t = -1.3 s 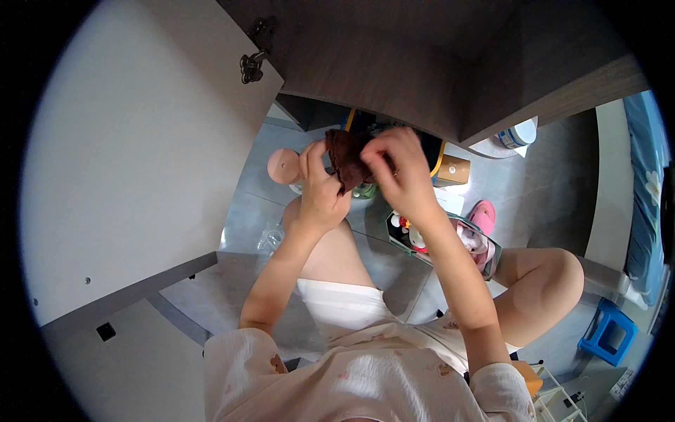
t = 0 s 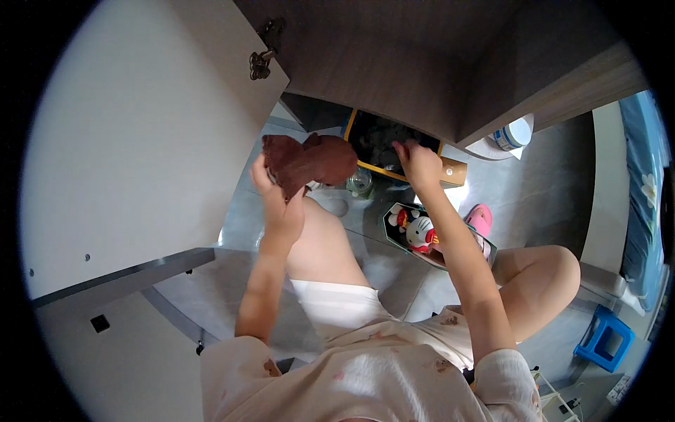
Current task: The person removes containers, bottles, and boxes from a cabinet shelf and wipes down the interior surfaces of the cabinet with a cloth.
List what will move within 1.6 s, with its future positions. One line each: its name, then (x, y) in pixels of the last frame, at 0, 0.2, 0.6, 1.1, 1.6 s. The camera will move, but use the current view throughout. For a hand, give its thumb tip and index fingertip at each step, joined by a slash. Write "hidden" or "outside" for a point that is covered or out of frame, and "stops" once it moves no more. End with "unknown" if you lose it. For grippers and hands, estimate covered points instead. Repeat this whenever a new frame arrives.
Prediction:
brown cleaning cloth: (306, 162) (293, 172) (286, 175) (291, 180) (321, 185)
left hand: (300, 179)/(279, 153) (288, 185)/(257, 155) (280, 191)/(250, 164) (284, 197)/(274, 176) (305, 205)/(306, 168)
right hand: (400, 146)/(410, 145) (397, 148)/(406, 144) (395, 146)/(399, 145) (395, 150)/(396, 148) (377, 156)/(368, 164)

